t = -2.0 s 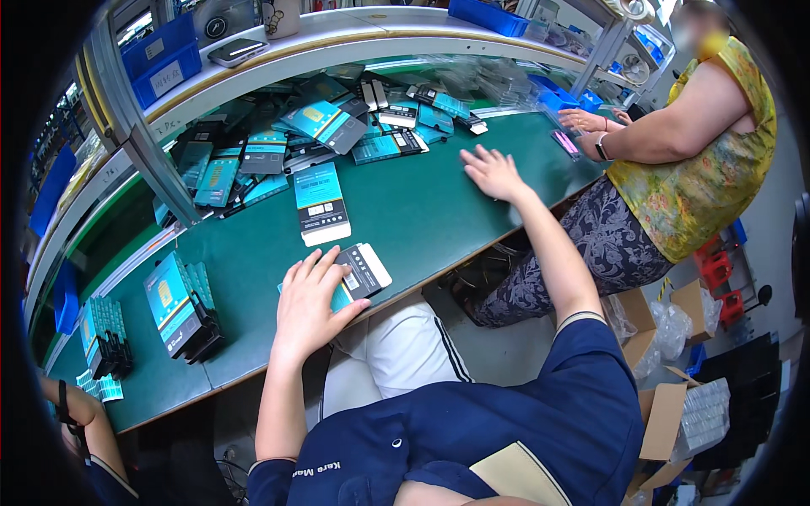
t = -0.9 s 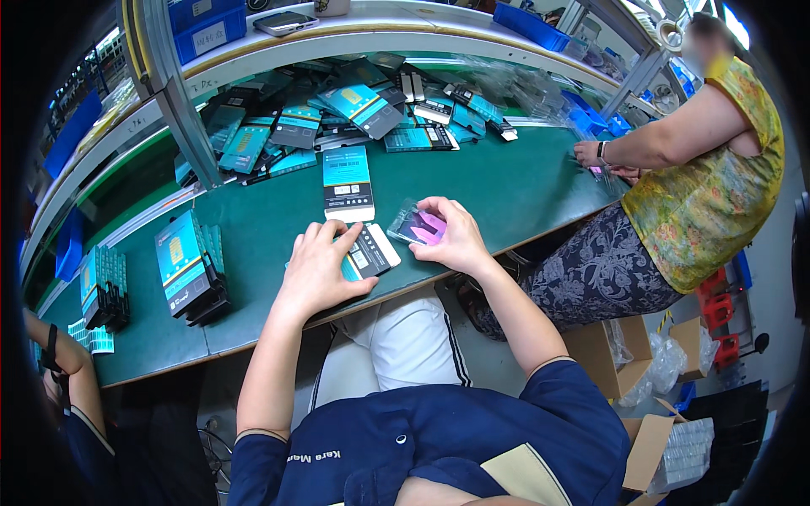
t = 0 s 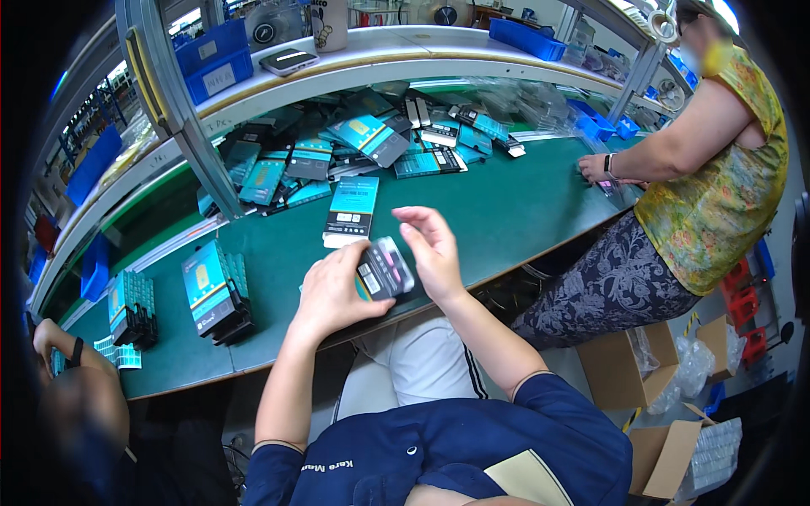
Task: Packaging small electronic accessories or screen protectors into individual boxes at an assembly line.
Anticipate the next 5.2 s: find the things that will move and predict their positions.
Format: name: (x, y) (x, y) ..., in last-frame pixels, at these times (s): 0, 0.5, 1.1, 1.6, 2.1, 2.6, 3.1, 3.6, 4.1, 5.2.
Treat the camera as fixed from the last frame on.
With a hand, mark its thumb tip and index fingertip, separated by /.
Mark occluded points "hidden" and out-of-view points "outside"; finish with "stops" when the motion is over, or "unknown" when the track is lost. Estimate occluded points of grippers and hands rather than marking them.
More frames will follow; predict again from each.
teal and black retail box: (373, 275) (357, 267) (354, 277) (358, 278) (361, 272) (361, 262) (356, 267) (347, 289) (207, 283) (205, 287)
teal and black retail box: (352, 210) (352, 210) (352, 210) (352, 210) (352, 210) (352, 210) (352, 210) (352, 210) (346, 250) hidden
clear tray with pink accessory: hidden hidden hidden hidden hidden hidden hidden (518, 186) (518, 186) (500, 190)
left hand: (390, 305)/(370, 248) (383, 285)/(308, 240) (390, 292)/(303, 258) (405, 296)/(331, 264) (410, 293)/(342, 255) (404, 286)/(337, 255) (346, 260)/(322, 245) (306, 265)/(281, 244) (272, 296)/(272, 257) unknown
right hand: (403, 226)/(396, 215) (380, 270)/(380, 255) (346, 256)/(336, 256) (345, 272)/(343, 267) (323, 247)/(321, 234) (392, 247)/(367, 237) (376, 248)/(379, 237) (349, 301)/(369, 292) (373, 305)/(373, 287) (511, 201)/(515, 192)

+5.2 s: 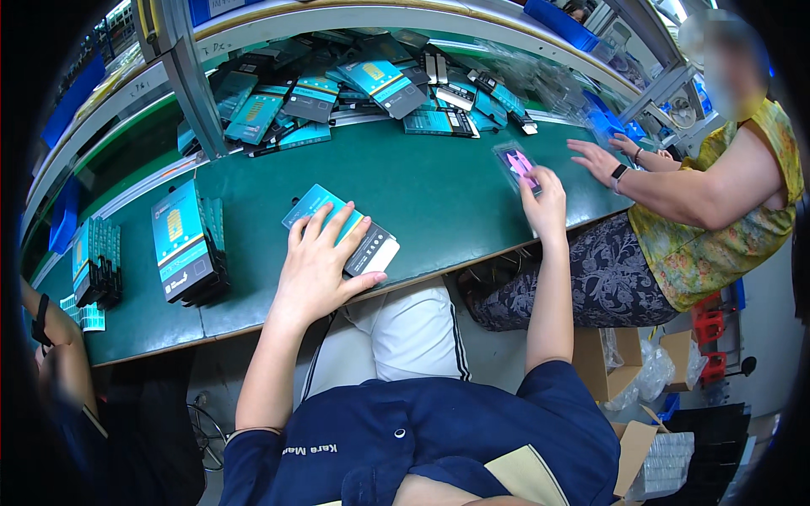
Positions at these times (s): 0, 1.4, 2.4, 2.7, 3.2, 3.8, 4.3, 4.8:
teal and black retail box: hidden (342, 235) (387, 225) (359, 223) (341, 229) (162, 235) (93, 247) (93, 249)
stack of teal and black boxes: (191, 250) (191, 250) (191, 250) (191, 250) (191, 250) (180, 254) (112, 256) (116, 254)
clear tray with pink accessory: (519, 170) (492, 173) hidden hidden hidden hidden hidden hidden
right hand: (522, 182)/(527, 174) (481, 185)/(481, 158) (412, 196)/(416, 146) (366, 198)/(351, 188) (362, 200)/(372, 188) (221, 282)/(196, 272) (335, 152)/(327, 132) (325, 183)/(319, 165)

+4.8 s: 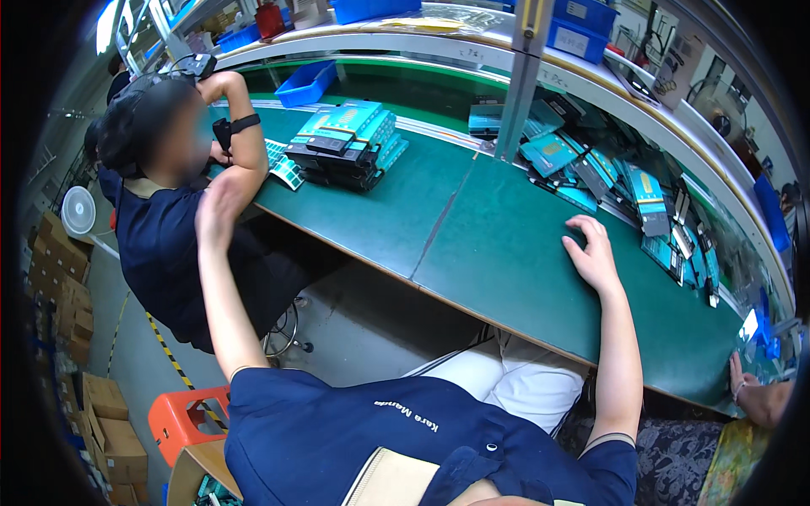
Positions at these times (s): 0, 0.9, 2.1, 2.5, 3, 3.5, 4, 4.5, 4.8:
teal and black retail box: (645, 199) (584, 256) (552, 267) (561, 289) (561, 302) (597, 252) (593, 258) (536, 266) (530, 264)
clear tray with pink accessory: hidden (692, 347) (685, 337) (658, 325) (594, 323) hidden hidden hidden hidden
left hand: (221, 180)/(240, 171) (565, 275)/(604, 235) (552, 296)/(576, 269) (558, 313)/(586, 286) (559, 328)/(588, 289) (605, 284)/(594, 216) (589, 221)/(586, 215) (557, 175)/(560, 181) (553, 282)/(568, 248)
right hand: (567, 242)/(571, 225) (625, 276)/(622, 257) (683, 338)/(688, 318) (651, 334)/(663, 307) (588, 324)/(601, 296) (626, 257)/(612, 227) (623, 249)/(632, 244) (516, 321)/(532, 326) (592, 258)/(591, 273)

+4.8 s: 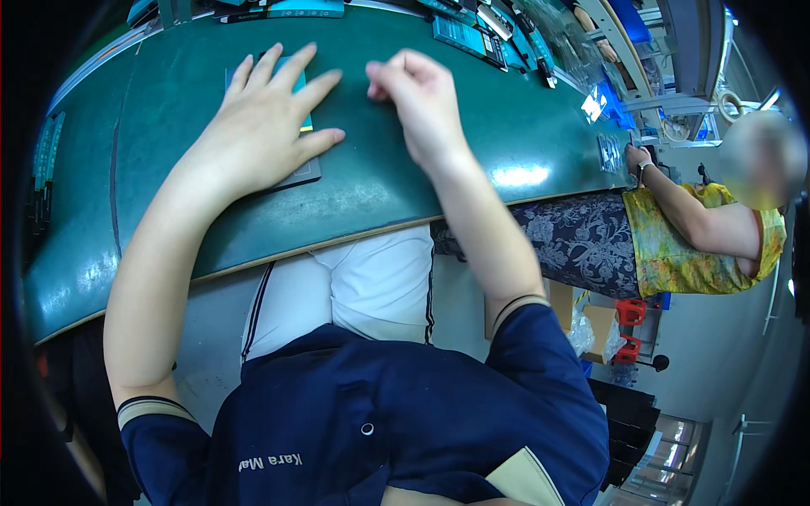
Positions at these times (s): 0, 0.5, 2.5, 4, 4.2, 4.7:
teal and black retail box: (272, 126) (155, 140) stops
left hand: (321, 129)/(324, 71) (183, 88)/(228, 45) (221, 61)/(165, 52) (219, 57)/(158, 79) (220, 52)/(157, 74) unknown
right hand: (372, 68)/(379, 89) (360, 27)/outside (365, 46)/(366, 22) (363, 49)/(364, 24) (364, 46)/(365, 22) (368, 44)/(369, 20)

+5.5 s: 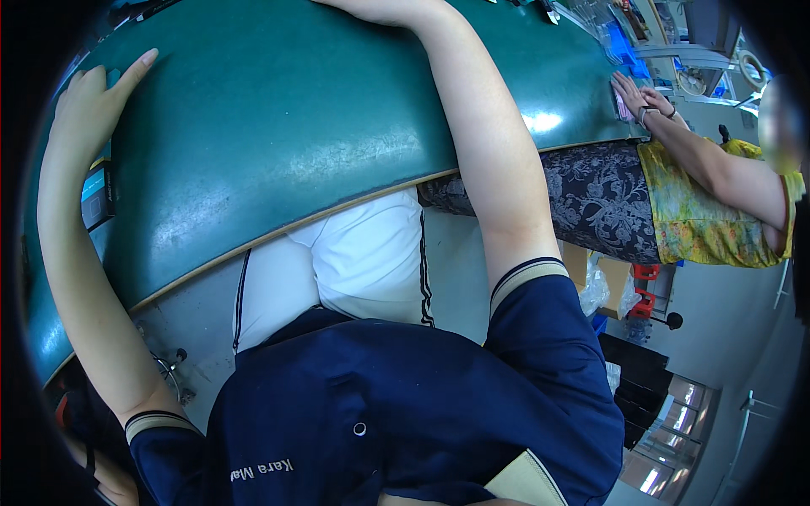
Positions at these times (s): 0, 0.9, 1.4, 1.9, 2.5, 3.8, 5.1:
teal and black retail box: hidden hidden hidden hidden (307, 5) (286, 88) (232, 108)
clear tray with pink accessory: hidden hidden hidden hidden (579, 51) (546, 50) (462, 123)
right hand: outside outside outside outside (320, 76)/(324, 30) (527, 53)/(534, 39) (448, 123)/(465, 73)

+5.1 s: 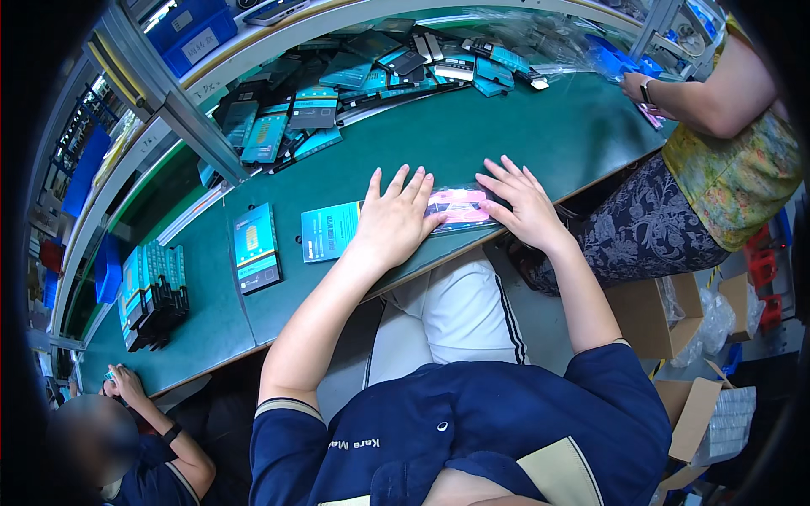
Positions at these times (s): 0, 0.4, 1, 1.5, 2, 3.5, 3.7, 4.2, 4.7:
teal and black retail box: (348, 229) (347, 221) (346, 229) (346, 238) (352, 241) (340, 223) (306, 245) (231, 249) (226, 266)
clear tray with pink accessory: (461, 207) (442, 203) (435, 207) (425, 210) (420, 206) hidden hidden hidden hidden
bunch of teal and black boxes: hidden hidden hidden hidden hidden (370, 68) (370, 68) (373, 70) (353, 141)
left hand: (443, 216)/(426, 176) (405, 241)/(381, 180) (380, 260)/(370, 199) (382, 265)/(371, 204) (380, 266)/(369, 209) (319, 221)/(304, 218) (306, 241)/(265, 213) (259, 254)/(218, 240) (377, 203)/(369, 148)
right hand: (480, 209)/(482, 170) (460, 228)/(466, 167) (468, 232)/(438, 192) (438, 250)/(412, 231) (432, 225)/(428, 182) (354, 235)/(367, 206) (350, 303)/(355, 289) (381, 99)/(356, 80) (437, 154)/(440, 126)

